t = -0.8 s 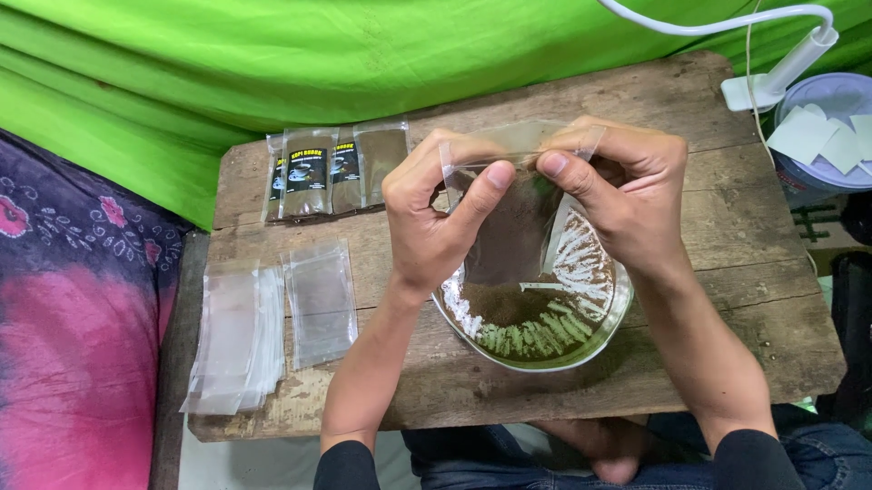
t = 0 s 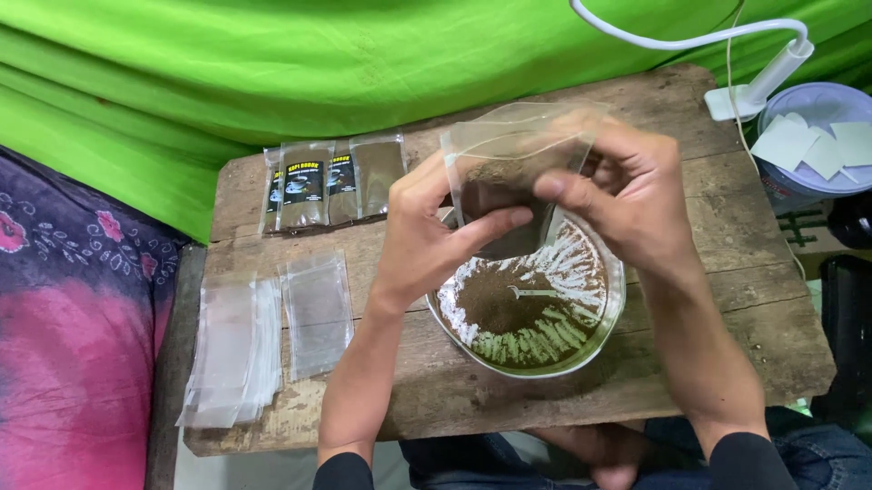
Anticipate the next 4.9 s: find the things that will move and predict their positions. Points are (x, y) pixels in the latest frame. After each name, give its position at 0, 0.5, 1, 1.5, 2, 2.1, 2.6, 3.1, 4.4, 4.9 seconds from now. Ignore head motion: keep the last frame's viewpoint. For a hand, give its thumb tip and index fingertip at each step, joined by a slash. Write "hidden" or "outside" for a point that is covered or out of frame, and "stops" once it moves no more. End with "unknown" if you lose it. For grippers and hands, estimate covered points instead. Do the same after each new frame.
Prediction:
clear zip pouch of brown powder: (510, 186) (518, 164) (530, 141) (524, 126) (481, 134) (484, 141) (491, 173) (509, 179) (503, 192) (513, 189)
left hand: (530, 219)/(517, 155) (523, 228)/(515, 173) (522, 233)/(511, 178) (516, 235)/(508, 190) (495, 213)/(478, 166) (497, 211)/(477, 187) (498, 229)/(486, 173) (500, 228)/(489, 170) (511, 236)/(494, 165) (514, 244)/(494, 164)
right hand: (539, 186)/(534, 153) (540, 187)/(535, 149) (541, 191)/(539, 155) (534, 215)/(530, 178) (513, 238)/(507, 206) (515, 242)/(511, 214) (513, 258)/(512, 233) (516, 254)/(516, 236) (519, 247)/(518, 227) (533, 243)/(537, 226)

